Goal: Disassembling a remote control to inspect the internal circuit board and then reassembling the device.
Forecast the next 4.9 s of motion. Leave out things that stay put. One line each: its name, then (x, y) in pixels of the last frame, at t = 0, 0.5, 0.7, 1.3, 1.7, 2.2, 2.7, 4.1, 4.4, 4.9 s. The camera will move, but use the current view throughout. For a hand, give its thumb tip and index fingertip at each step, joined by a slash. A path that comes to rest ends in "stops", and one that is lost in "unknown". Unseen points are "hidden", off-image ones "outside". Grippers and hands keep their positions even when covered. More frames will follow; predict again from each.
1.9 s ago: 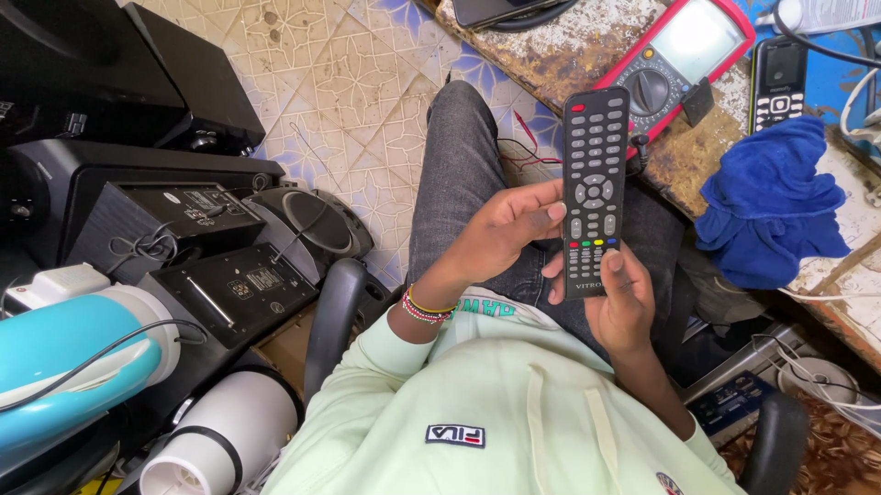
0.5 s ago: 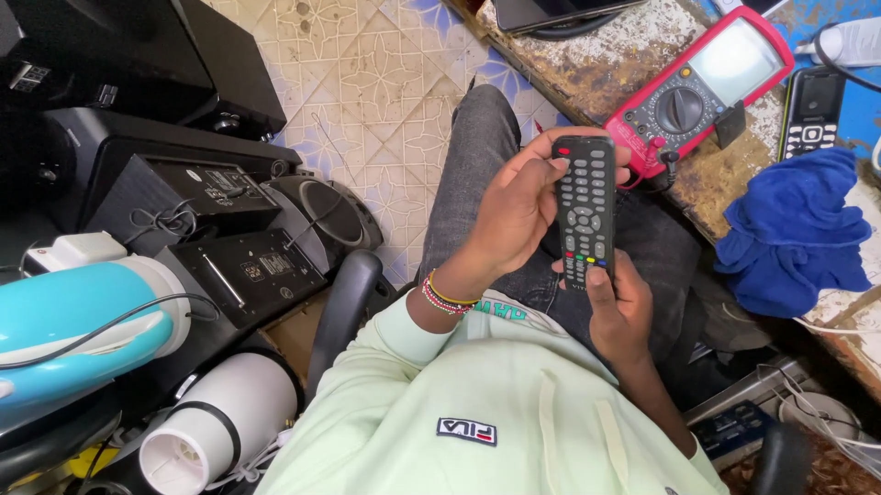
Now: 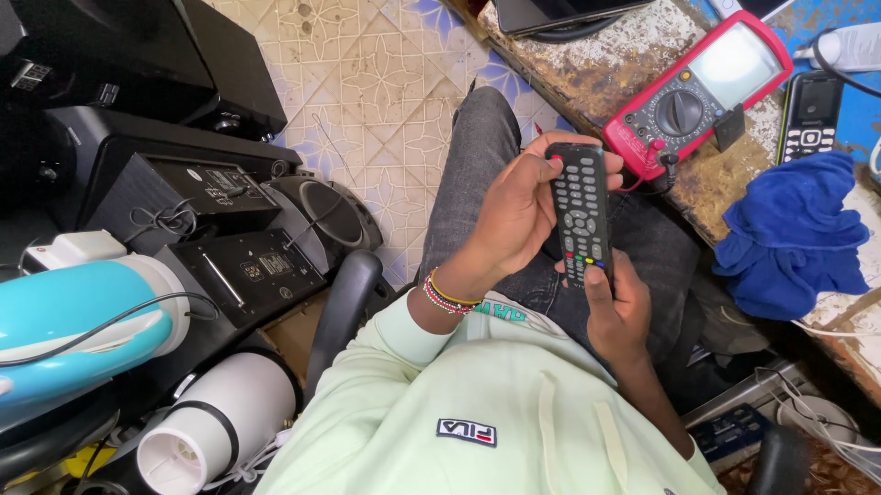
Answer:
black remote control: (580, 217) (589, 218) (584, 220) (595, 223) (574, 236) (587, 278) (580, 286) (551, 229) (525, 198) (534, 200)
black battery cover: (730, 127) (730, 127) (730, 127) (730, 127) (730, 127) (730, 127) (730, 127) (742, 138) (718, 212) (607, 253)
left hand: (562, 170)/(604, 142) (571, 171)/(614, 140) (568, 170)/(610, 146) (569, 165)/(614, 128) (557, 163)/(640, 170) (609, 218)/(648, 242) (612, 229)/(652, 212) (553, 221)/(554, 143) (542, 170)/(554, 139) (522, 149)/(567, 133)
right hand: (596, 267)/(578, 258) (599, 266)/(576, 263) (595, 267)/(574, 264) (605, 271)/(573, 264) (609, 280)/(580, 257) (639, 231)/(638, 223) (643, 236)/(632, 231) (715, 156)/(762, 111) (696, 216)/(756, 184) (609, 251)/(620, 230)

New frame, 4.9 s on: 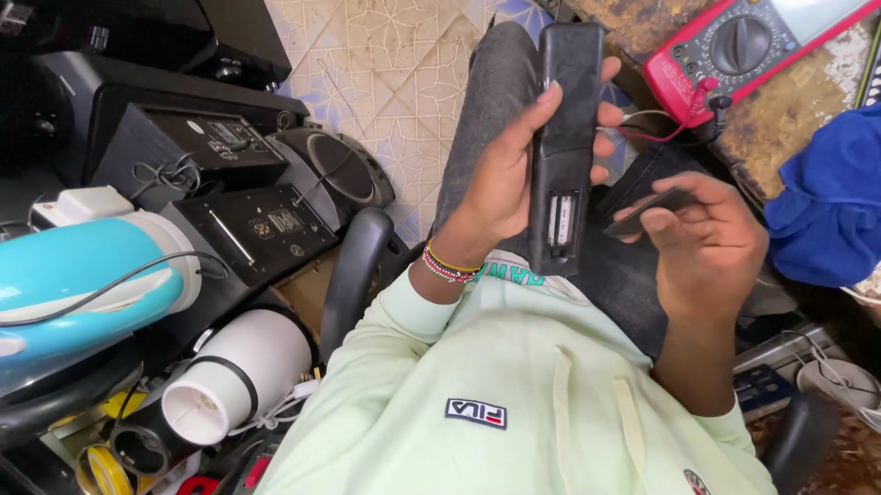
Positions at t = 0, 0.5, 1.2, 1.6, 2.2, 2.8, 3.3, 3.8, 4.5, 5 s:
black remote control: (566, 151) (575, 154) (562, 146) (558, 146) (534, 131) (526, 129) (533, 126) (564, 138) (574, 149) (552, 138)
black battery cover: (647, 213) (580, 220) (605, 223) (617, 201) (598, 195) (577, 198) (571, 203) (576, 217) (585, 225) (590, 214)
left hand: (557, 89)/(611, 68) (562, 87)/(626, 79) (540, 81)/(607, 64) (535, 80)/(600, 59) (481, 84)/(556, 36) (473, 88)/(546, 36) (478, 90)/(555, 34) (520, 80)/(610, 46) (530, 80)/(629, 60) (510, 77)/(601, 43)
right hand: (651, 210)/(664, 186) (606, 206)/(598, 185) (632, 209)/(629, 190) (654, 205)/(674, 177) (608, 219)/(627, 193) (574, 231)/(605, 189) (563, 234)/(597, 194) (554, 255)/(599, 176) (550, 255)/(545, 229) (554, 243)/(596, 185)

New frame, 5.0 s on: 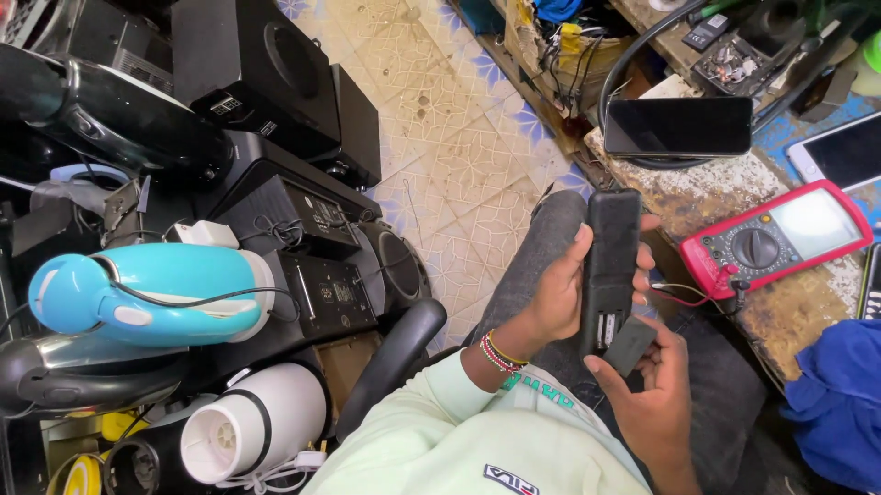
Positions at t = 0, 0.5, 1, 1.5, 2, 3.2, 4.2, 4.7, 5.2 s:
black remote control: (610, 274) (603, 279) (603, 272) (606, 266) (613, 257) (630, 258) (649, 264) (637, 258) (622, 251)
black battery cover: (629, 345) (654, 339) (650, 347) (662, 362) (651, 352) (634, 338) (644, 337) (636, 328) (624, 313)
left hand: (587, 226)/(653, 221) (579, 221)/(647, 215) (566, 214)/(636, 199) (574, 219)/(660, 222) (580, 221)/(669, 236) (597, 236)/(680, 248) (656, 325)/(696, 269) (641, 306)/(691, 269) (631, 280)/(682, 266)
right hand: (595, 362)/(636, 323) (631, 354)/(652, 330) (637, 360)/(628, 358) (647, 376)/(633, 372) (637, 363)/(624, 359) (637, 354)/(615, 365) (644, 356)/(623, 360) (663, 366)/(636, 347) (656, 354)/(651, 346)

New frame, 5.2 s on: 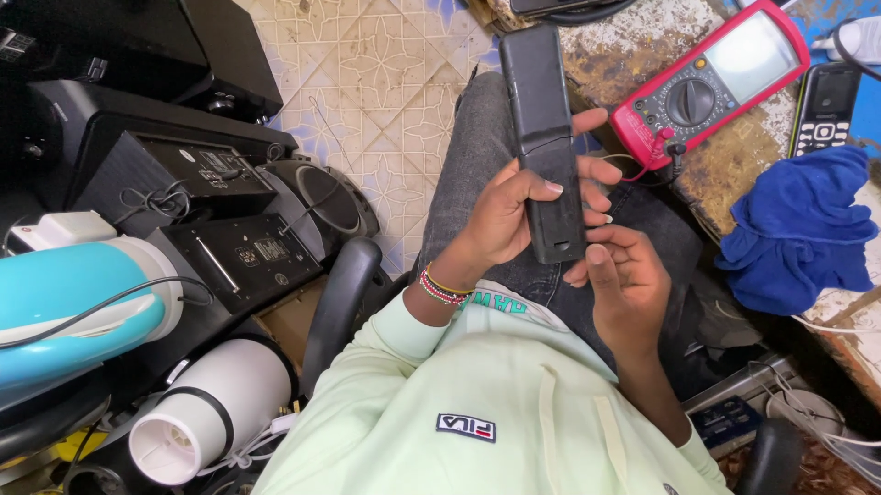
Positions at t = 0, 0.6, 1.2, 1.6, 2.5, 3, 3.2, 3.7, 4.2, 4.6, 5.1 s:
black remote control: (544, 146) (555, 151) (559, 155) (560, 155) (569, 163) (564, 169) stops
black battery cover: (556, 220) (562, 225) (561, 231) (560, 232) (564, 237) (567, 239) (565, 242) (567, 238) (568, 240) (555, 239) (562, 236)
left hand: (559, 180)/(614, 149) (556, 161)/(619, 144) (521, 136)/(618, 130) (510, 131)/(620, 130) (529, 133)/(623, 134) (532, 134)/(623, 136) (532, 142)/(620, 142) (534, 146)/(612, 160) (533, 149)/(612, 161) (531, 140)/(615, 161) (529, 139)/(611, 159)
right hand: (597, 250)/(592, 240) (581, 253)/(574, 237) (590, 256)/(572, 247) (599, 254)/(569, 251) (597, 245)/(561, 255) (601, 247)/(563, 246) (577, 253)/(561, 247) (571, 254)/(551, 259) (576, 252)/(552, 260) (578, 252)/(559, 228) (566, 254)/(551, 244)

